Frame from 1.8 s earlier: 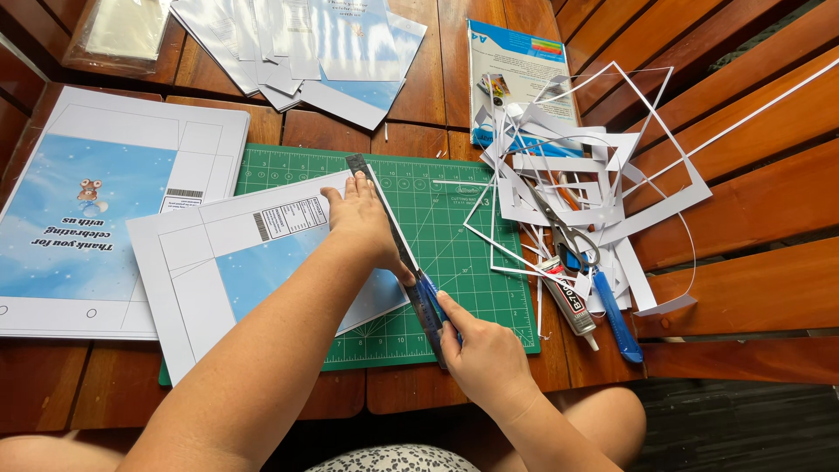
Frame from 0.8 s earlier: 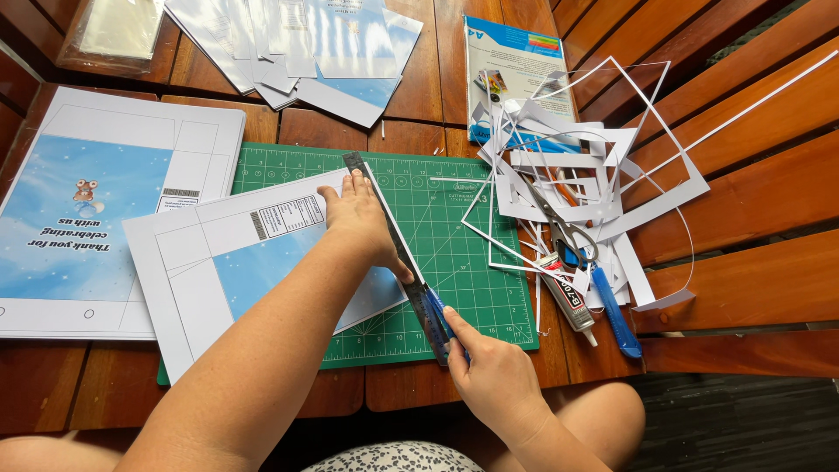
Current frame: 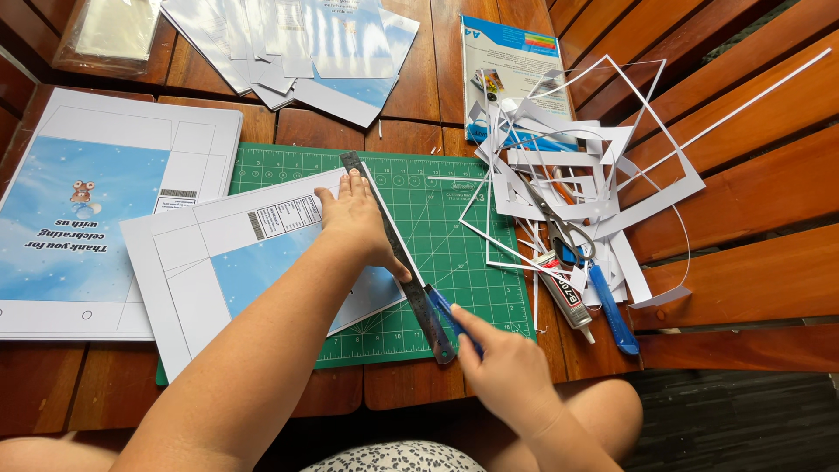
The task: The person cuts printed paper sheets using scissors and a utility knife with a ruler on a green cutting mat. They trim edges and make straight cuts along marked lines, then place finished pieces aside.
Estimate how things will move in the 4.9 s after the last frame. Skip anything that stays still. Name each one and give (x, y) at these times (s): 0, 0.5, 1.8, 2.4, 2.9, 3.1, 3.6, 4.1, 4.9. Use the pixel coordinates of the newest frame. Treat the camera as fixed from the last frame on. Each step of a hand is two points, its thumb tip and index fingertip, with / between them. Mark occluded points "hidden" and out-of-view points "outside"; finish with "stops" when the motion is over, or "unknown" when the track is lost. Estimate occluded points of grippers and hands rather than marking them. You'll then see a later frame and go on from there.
metal ruler: (396, 254) (391, 255) (386, 266) (375, 267) stops
blue utility knife: (454, 320) (431, 319) (425, 341) (413, 345) stops
left hand: (411, 286)/(363, 179) (378, 249)/(350, 188) (367, 229)/(344, 188) (356, 226)/(339, 186) stops
right hand: (465, 341)/(455, 309) (428, 345)/(446, 325) (434, 367)/(435, 353) (419, 376)/(414, 342) stops

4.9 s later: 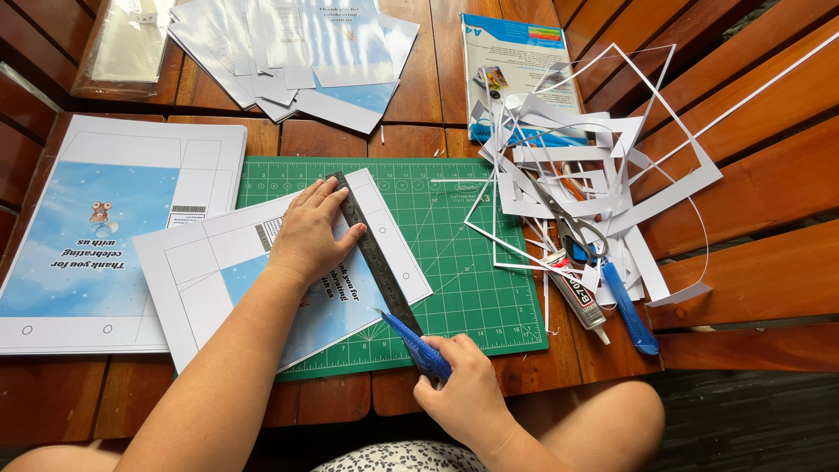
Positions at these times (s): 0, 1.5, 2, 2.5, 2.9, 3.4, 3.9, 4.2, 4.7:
blue utility knife: (418, 347) (363, 199) (357, 201) (357, 199) (358, 198) (357, 202) stops
right hand: (426, 378)/(421, 342) (370, 210)/(369, 183) (367, 211)/(364, 185) (369, 206)/(365, 185) (369, 208)/(362, 188) (369, 212)/(361, 192) (373, 220)/(366, 199) stops

